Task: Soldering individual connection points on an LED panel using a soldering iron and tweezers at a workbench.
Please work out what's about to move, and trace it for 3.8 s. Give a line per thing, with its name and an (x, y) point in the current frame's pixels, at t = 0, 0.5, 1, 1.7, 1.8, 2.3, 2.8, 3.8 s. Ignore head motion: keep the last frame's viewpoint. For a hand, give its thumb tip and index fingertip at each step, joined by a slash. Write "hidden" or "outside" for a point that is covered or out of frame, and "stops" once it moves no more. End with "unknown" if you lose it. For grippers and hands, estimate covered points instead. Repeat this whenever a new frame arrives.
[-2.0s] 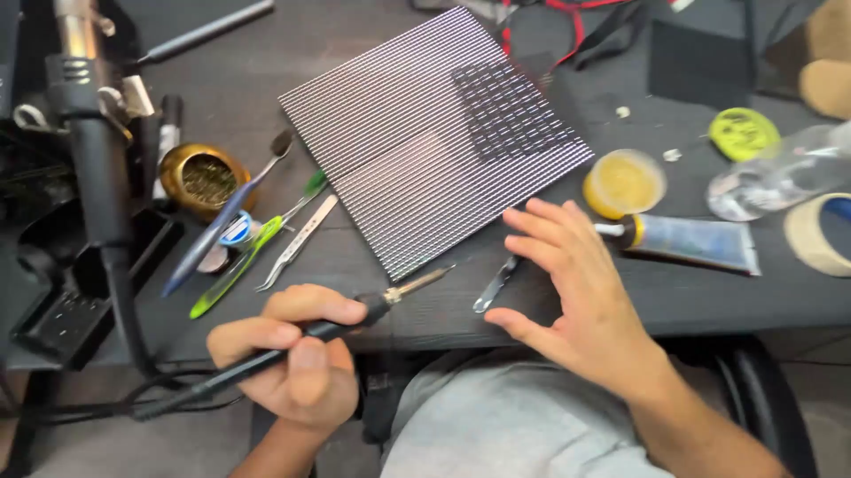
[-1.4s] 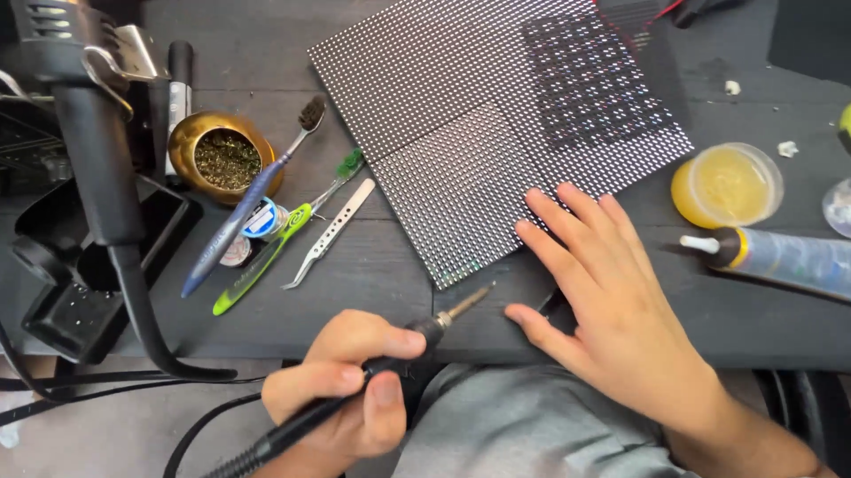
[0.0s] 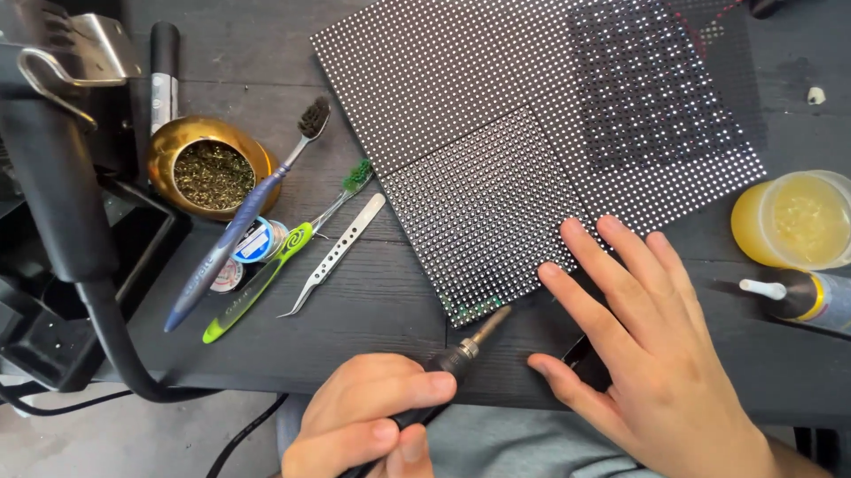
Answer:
black soldering iron: (425, 393) (415, 365) (411, 370) (409, 361) (409, 360) (399, 366) stops
left hand: (403, 434)/(378, 431) (388, 405)/(362, 402) (384, 414)/(356, 407) (387, 405)/(352, 390) (386, 402)/(349, 389) (366, 408)/(337, 404) (370, 409)/(337, 403) (358, 406)/(333, 405)
right hand: (535, 358)/(547, 271) (530, 347)/(537, 265) (526, 349)/(534, 265) stops

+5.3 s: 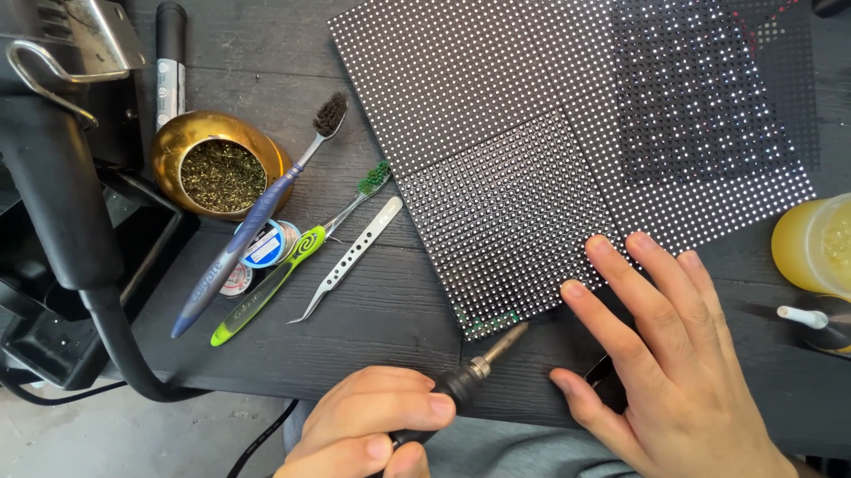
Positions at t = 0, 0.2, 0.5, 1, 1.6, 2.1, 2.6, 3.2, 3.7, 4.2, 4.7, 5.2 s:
black soldering iron: (436, 405) (437, 404) (437, 402) (430, 402) (436, 411) (442, 406) (437, 407) (405, 443) (341, 435) (333, 435) (343, 441) (389, 469)
left hand: (402, 447)/(376, 448) (406, 451)/(376, 450) (405, 450)/(375, 444) (407, 454)/(368, 436) (399, 452)/(376, 450) (420, 456)/(385, 445) (417, 455)/(382, 438) outside (324, 466)/(293, 452) (331, 454)/(303, 442) (339, 460)/(301, 448) outside

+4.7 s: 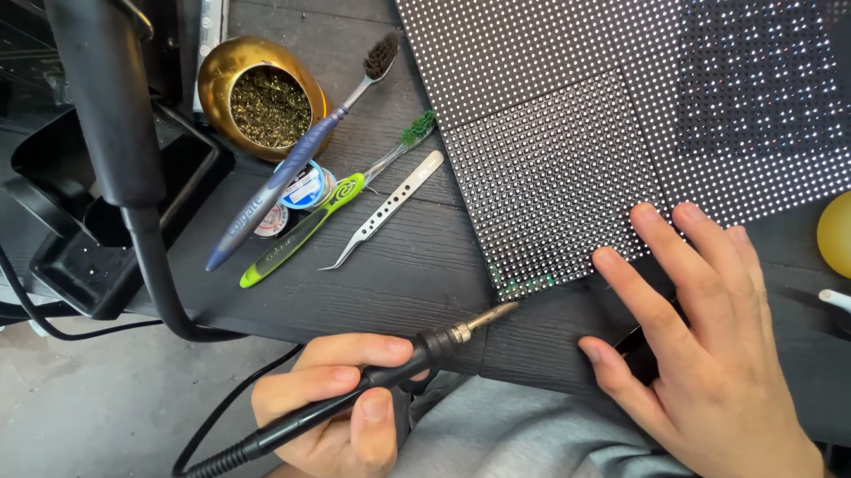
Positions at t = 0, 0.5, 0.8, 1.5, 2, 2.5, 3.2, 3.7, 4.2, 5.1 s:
black soldering iron: (379, 374) (424, 406) (570, 469) (638, 464) (450, 406) (393, 373) (378, 345) stops
left hand: (375, 393)/(337, 377) (374, 445)/(382, 419) outside outside (406, 436)/(420, 427) (403, 380)/(389, 352) (404, 354)/(377, 321) (393, 350)/(372, 319) (389, 353)/(368, 319) (395, 359)/(369, 319)
right hand: (589, 341)/(604, 257) (609, 371)/(648, 275) (635, 474)/(557, 411) outside/(590, 416) outside/(593, 447) (578, 429)/(628, 252) (512, 411)/(557, 239) stops

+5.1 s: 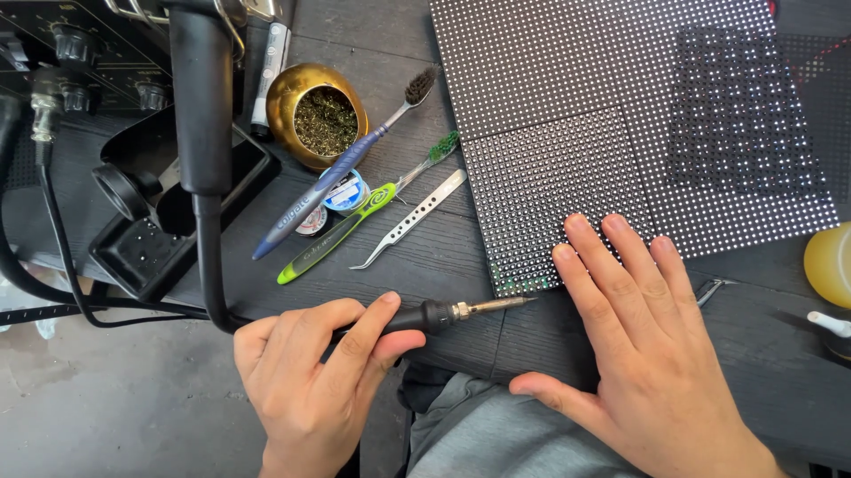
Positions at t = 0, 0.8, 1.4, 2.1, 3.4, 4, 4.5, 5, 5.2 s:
black soldering iron: (395, 320) (395, 322) (398, 323) (399, 326) (407, 325) (411, 329) (415, 330) stops
left hand: (413, 334)/(393, 301) (411, 333)/(393, 305) (415, 335)/(391, 305) (415, 337)/(395, 307) (426, 341)/(401, 309) (430, 336)/(405, 310) (435, 341)/(408, 315) stops

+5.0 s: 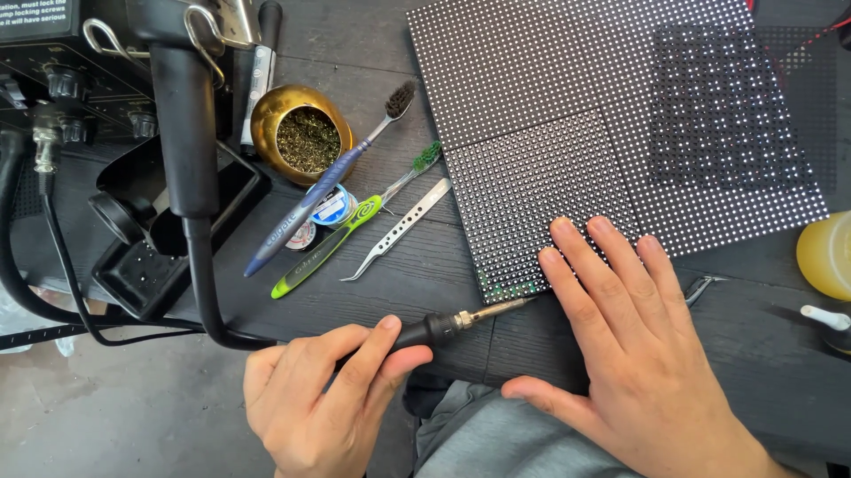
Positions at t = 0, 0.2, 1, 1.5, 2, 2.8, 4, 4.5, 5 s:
black soldering iron: (399, 336) (400, 337) (402, 338) (409, 342) (409, 337) (412, 335) (416, 334) (416, 333) (350, 349)
left hand: (421, 345)/(393, 322) (422, 346)/(394, 322) (426, 345)/(395, 322) (433, 350)/(401, 327) (435, 343)/(402, 321) (437, 342)/(405, 323) (441, 343)/(409, 324) (440, 341)/(408, 323) (344, 363)/(321, 331)

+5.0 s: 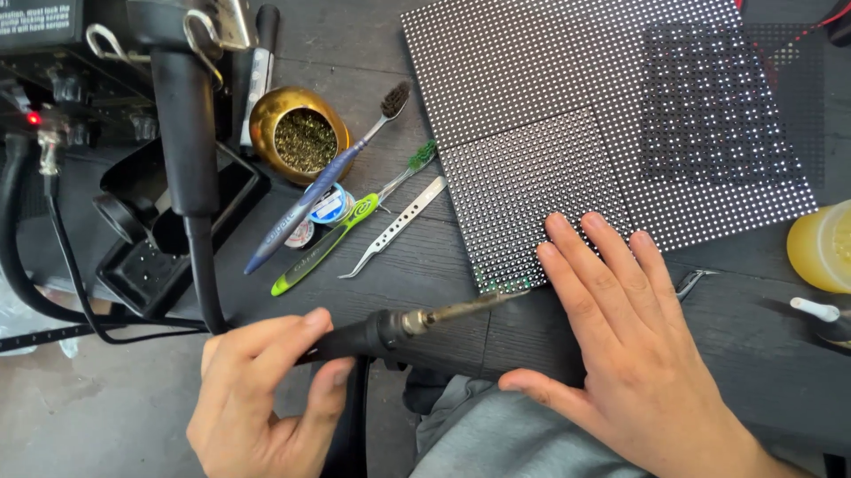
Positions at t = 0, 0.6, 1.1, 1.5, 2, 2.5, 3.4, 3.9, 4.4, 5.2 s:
black soldering iron: (348, 341) (359, 332) (353, 320) (351, 317) (350, 320) (350, 322) (356, 326) (355, 324) (352, 320) (358, 324)
square LED matrix panel: (593, 109) (580, 113) (566, 106) stops
left hand: (343, 355)/(320, 324) (405, 343)/(355, 316) (407, 326)/(339, 306) (404, 321)/(343, 303) (402, 327)/(343, 302) (402, 332)/(345, 305) (413, 330)/(349, 307) (412, 330)/(348, 306) (405, 326)/(347, 306) (417, 329)/(353, 308)
right hand: (498, 382)/(542, 248) (495, 378)/(524, 250) (495, 369)/(515, 249) stops

